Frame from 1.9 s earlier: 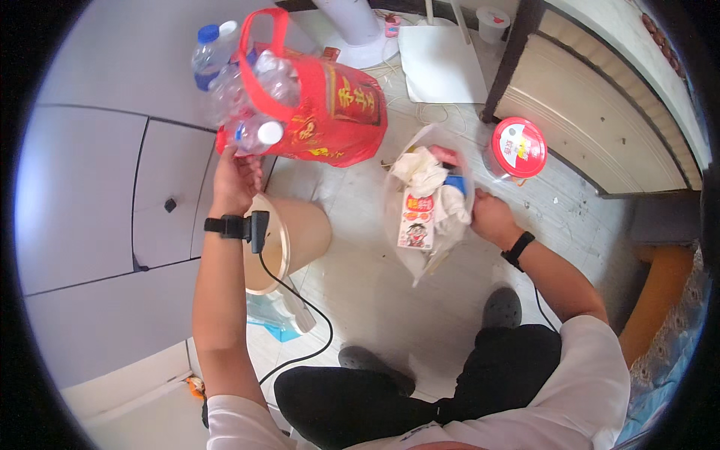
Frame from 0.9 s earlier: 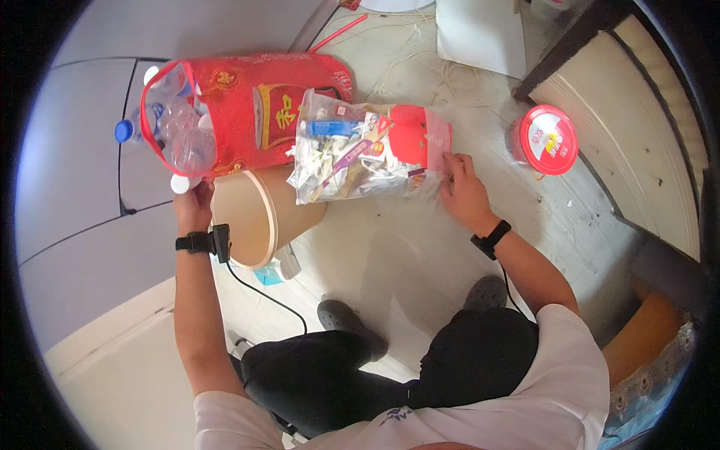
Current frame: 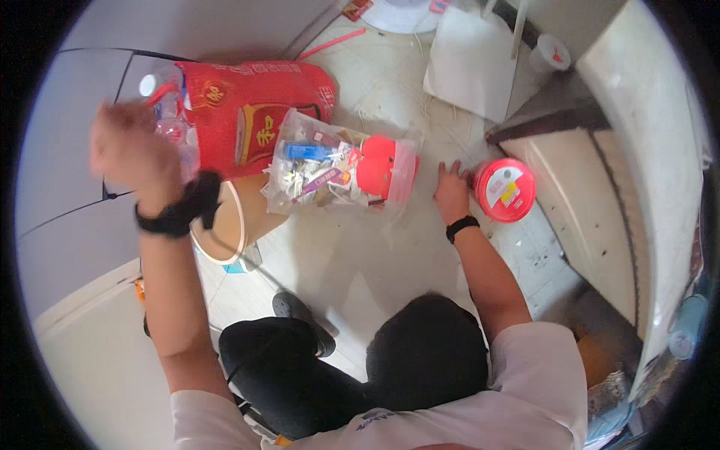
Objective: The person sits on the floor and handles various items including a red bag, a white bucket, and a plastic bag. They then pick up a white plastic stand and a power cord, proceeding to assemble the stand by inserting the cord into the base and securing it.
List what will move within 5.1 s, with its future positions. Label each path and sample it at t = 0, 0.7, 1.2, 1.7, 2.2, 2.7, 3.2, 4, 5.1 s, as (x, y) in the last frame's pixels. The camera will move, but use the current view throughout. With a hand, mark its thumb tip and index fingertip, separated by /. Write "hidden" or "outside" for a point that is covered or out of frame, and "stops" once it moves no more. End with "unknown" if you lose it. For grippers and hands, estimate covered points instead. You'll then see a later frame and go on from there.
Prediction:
small red cigarette box: (357, 8) (357, 8) (364, 4) (420, 14) (444, 34) (440, 31) (388, 3) (343, 60) (365, 140)
small pink toy with brown cord: (439, 6) (439, 6) (439, 6) (439, 6) (439, 6) (433, 8) (408, 6) (373, 87) (368, 137)
left hand: (116, 112)/(127, 121) (368, 24)/(362, 25) (369, 21)/(351, 8) (422, 32)/(412, 19) (429, 42)/(434, 32) (433, 42)/(437, 23) outside (320, 39)/(362, 59) (338, 185)/(365, 129)
right hand: (444, 181)/(443, 165) (448, 191)/(449, 174) (445, 194)/(448, 175) (442, 192)/(447, 175) (439, 192)/(445, 175) (441, 189)/(447, 174) (446, 188)/(451, 164) (373, 109)/(397, 74) (370, 145)/(379, 88)

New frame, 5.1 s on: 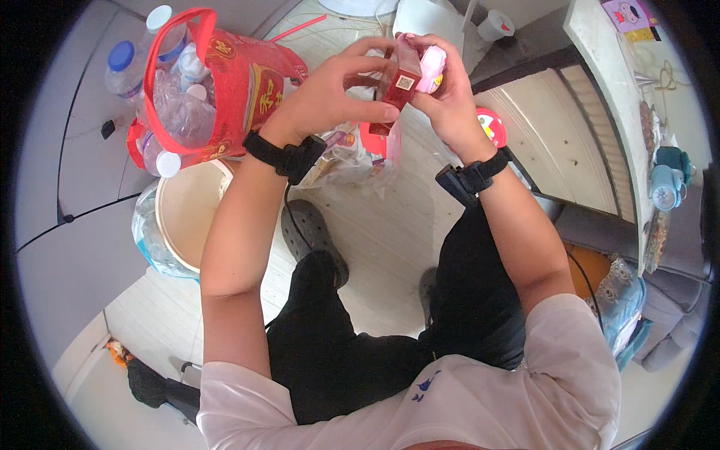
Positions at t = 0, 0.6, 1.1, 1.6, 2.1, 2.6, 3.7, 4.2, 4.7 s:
small red cigarette box: (396, 84) (404, 101) (420, 109) (483, 22) (605, 64) (611, 70) stops
small pink toy with brown cord: (430, 67) (438, 58) (436, 63) (460, 75) (430, 83) (393, 94) (328, 122) (334, 130) (327, 125)
left hand: (392, 117)/(407, 69) (404, 136)/(412, 87) (419, 144)/(429, 102) (512, 55)/(500, 23) (614, 59)/(616, 28) (397, 118)/(413, 88) (336, 143)/(345, 104) (339, 141)/(346, 109) (318, 110)/(339, 95)
right hand: (404, 86)/(418, 37) (416, 73)/(425, 40) (415, 63)/(424, 56) (443, 73)/(454, 67) (443, 87)/(456, 67) (389, 112)/(379, 102) (338, 137)/(336, 123) (344, 142)/(346, 133) (352, 121)/(348, 120)

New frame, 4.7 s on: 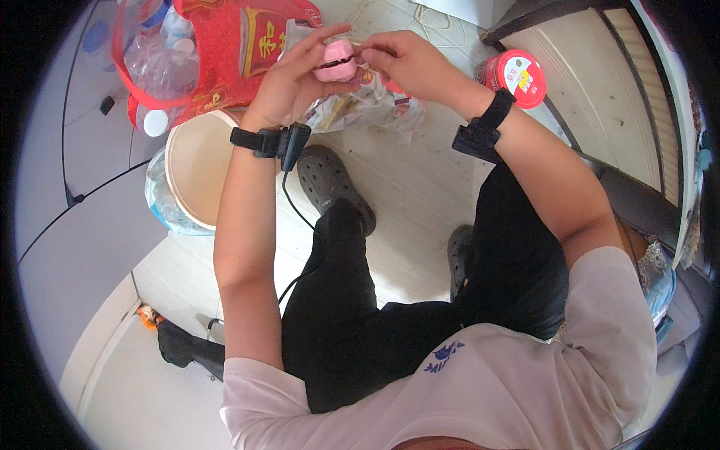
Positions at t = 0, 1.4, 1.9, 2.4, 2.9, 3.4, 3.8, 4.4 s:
small pink toy with brown cord: (336, 62) (345, 45) (350, 48) (351, 27) (368, 21) (370, 26) (356, 36) (331, 49)
left hand: (321, 44)/(347, 29) (359, 65)/(357, 28) (334, 30)/(360, 39) (366, 46)/(351, 6) (377, 42)/outside (375, 50)/(363, 11) (363, 51)/(354, 23) (359, 59)/(341, 25)
right hand: (365, 56)/(362, 57) (362, 40)/(363, 45) (365, 37)/(364, 49) (408, 5)/(393, 15) (390, 9)/(371, 16) (375, 14)/(365, 28) (364, 27)/(357, 33) (357, 39)/(347, 42)

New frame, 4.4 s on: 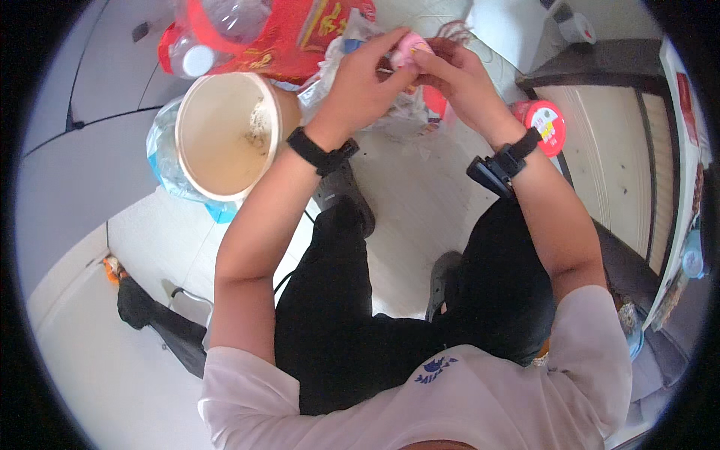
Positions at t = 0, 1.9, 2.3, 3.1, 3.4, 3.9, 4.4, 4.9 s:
clear plastic bag of trash: (338, 65) (338, 65) (373, 88) (374, 119) (381, 124) (417, 97) (340, 82) (329, 101)
small red cigarette box: hidden hidden (417, 4) (386, 110) (378, 88) (338, 92) (279, 104) (279, 111)
left hand: (416, 69)/(407, 31) (350, 153)/(343, 146) (302, 119)/(318, 126) (337, 91)/(342, 90) (336, 108)/(342, 79) (314, 110)/(323, 83) (270, 125)/(269, 104) (254, 133)/(253, 116)

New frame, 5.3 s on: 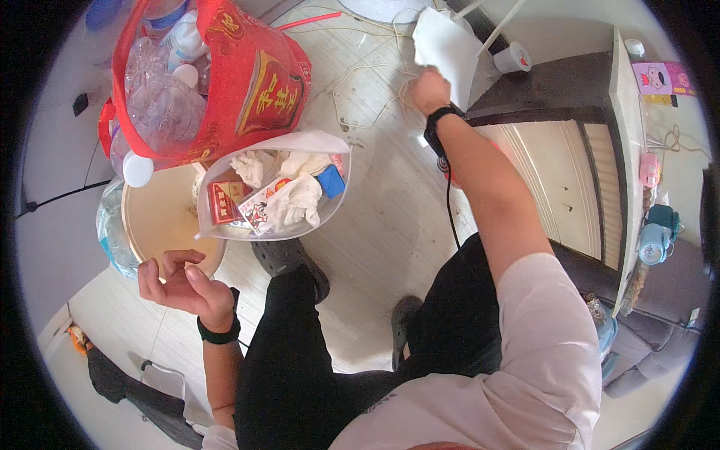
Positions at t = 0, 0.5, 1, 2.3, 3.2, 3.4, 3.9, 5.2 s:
white sheet of paper: (448, 52) (438, 40) (376, 285) (441, 199) (498, 153) (492, 153) (498, 146) (374, 221)
left hand: (187, 265)/(147, 256) (221, 209)/(220, 192) (367, 262)/(338, 111) (391, 180)/(384, 155) (358, 177)/(355, 153) (344, 172)/(347, 149) (316, 176)/(324, 176) (240, 143)/(235, 157)
right hand: (413, 81)/(418, 74) (550, 53)/(564, 41) (573, 208)/(605, 130) (462, 140)/(450, 129) (478, 150)/(492, 112) (467, 158)/(484, 112) (473, 149)/(491, 107) (369, 225)/(363, 174)

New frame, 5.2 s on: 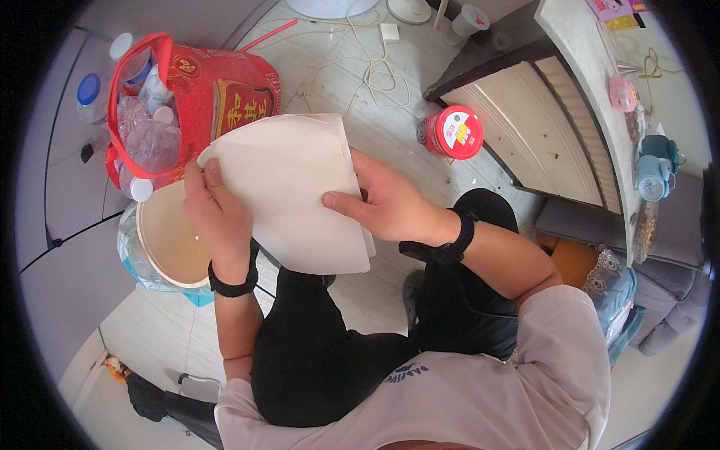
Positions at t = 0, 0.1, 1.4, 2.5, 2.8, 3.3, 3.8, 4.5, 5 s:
clear plastic bag of trash: (248, 183) (248, 183) (248, 183) (248, 183) (248, 183) (248, 183) (248, 183) (262, 196) (257, 192)
small red cigarette box: (216, 207) (216, 207) (216, 207) (216, 207) (216, 207) (216, 207) (221, 208) (226, 209) (229, 215)
white sheet of paper: (292, 189) (295, 188) (317, 213) (333, 247) (333, 227) (261, 232) (195, 208) (258, 158) (251, 153)
left hand: (213, 156)/(214, 167) (212, 157)/(213, 164) (268, 192)/(268, 193) (305, 217)/(308, 200) (324, 212)/(306, 198) (222, 251)/(212, 234) (167, 232)/(141, 222) (207, 198)/(205, 180) (213, 196)/(216, 187)
right hand: (328, 201)/(318, 159) (330, 196)/(322, 155) (381, 161)/(379, 176) (322, 216)/(328, 224) (328, 204)/(342, 200) (313, 203)/(304, 192) (238, 168)/(212, 164) (304, 131)/(277, 127) (292, 124)/(272, 130)

